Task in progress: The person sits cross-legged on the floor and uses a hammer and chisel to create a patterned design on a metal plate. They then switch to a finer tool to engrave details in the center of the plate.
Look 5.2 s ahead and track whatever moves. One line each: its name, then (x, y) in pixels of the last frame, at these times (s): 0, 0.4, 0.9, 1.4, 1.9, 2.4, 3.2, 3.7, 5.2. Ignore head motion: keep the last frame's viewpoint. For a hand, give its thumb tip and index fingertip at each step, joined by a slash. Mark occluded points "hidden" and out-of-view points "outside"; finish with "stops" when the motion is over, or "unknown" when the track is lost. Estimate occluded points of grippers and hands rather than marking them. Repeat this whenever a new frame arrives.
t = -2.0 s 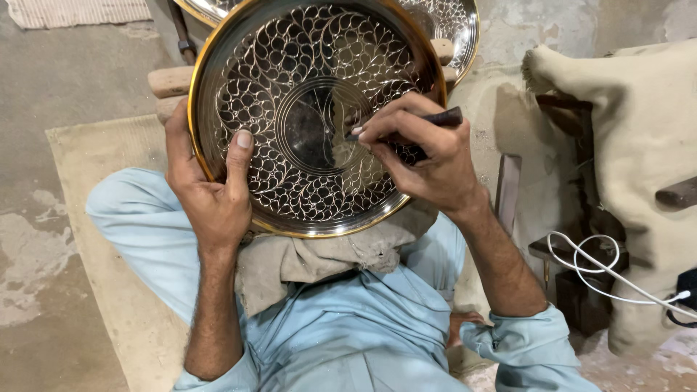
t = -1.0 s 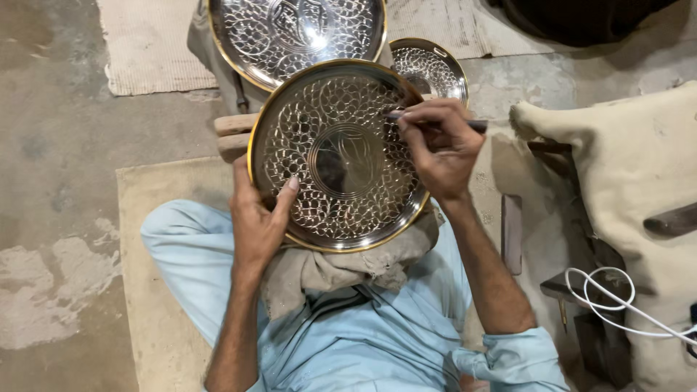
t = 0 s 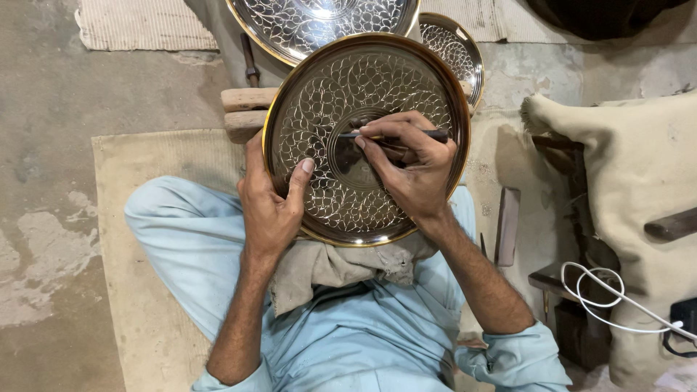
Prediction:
dark slim engraving tool: (394, 135) (395, 136) (396, 137) (395, 138) (396, 142) (396, 141) (392, 155) (393, 151) (454, 136)
left hand: (306, 160)/(280, 125) (306, 160)/(280, 126) (306, 160)/(278, 126) (306, 160)/(278, 125) (306, 160)/(278, 125) (306, 160)/(276, 125) (304, 159)/(276, 125) (305, 159)/(275, 123) (302, 151)/(265, 100)
right hand: (363, 142)/(364, 130) (361, 142)/(364, 131) (361, 140)/(364, 130) (361, 142)/(364, 133) (360, 144)/(365, 135) (361, 147)/(363, 138) (359, 156)/(360, 147) (360, 156)/(363, 147) (422, 141)/(427, 133)

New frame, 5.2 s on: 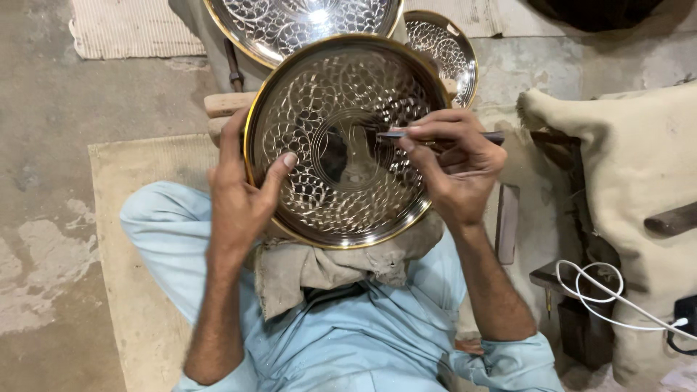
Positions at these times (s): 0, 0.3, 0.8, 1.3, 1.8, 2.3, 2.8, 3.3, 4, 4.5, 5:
dark slim engraving tool: (440, 136) (414, 140) (382, 133) (378, 131) (379, 130) (380, 130) (380, 130) (378, 130) (377, 127) stops
left hand: (289, 154)/(251, 104) (289, 133)/(250, 82) (273, 147)/(258, 119) (286, 154)/(256, 116) stops
right hand: (408, 141)/(413, 133) (380, 149)/(383, 140) (350, 148)/(350, 137) (346, 146)/(348, 135) (345, 141)/(348, 133) (346, 143)/(349, 134) (346, 145)/(348, 134) (349, 147)/(349, 138) (348, 148)/(348, 137) (346, 157)/(345, 146) (346, 155)/(345, 144)

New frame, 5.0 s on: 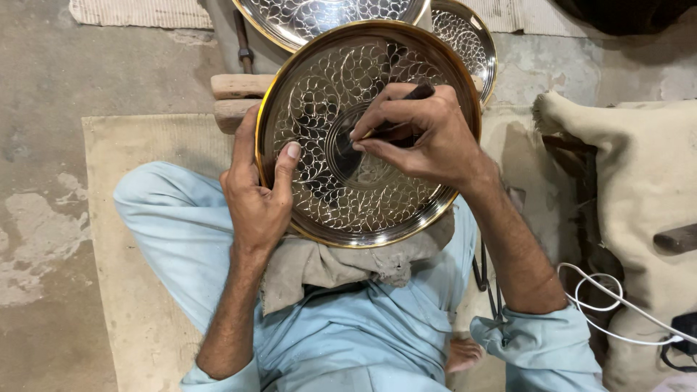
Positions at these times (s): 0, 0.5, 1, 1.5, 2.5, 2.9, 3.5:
dark slim engraving tool: (388, 122) (387, 121) (395, 131) (399, 148) (399, 145) (399, 144) (396, 149)
right hand: (357, 149)/(358, 137) (360, 150)/(360, 141) (363, 144)/(365, 136) (366, 161)/(368, 151) (367, 165)/(368, 154) (367, 169)/(367, 160) (374, 176)/(372, 165)

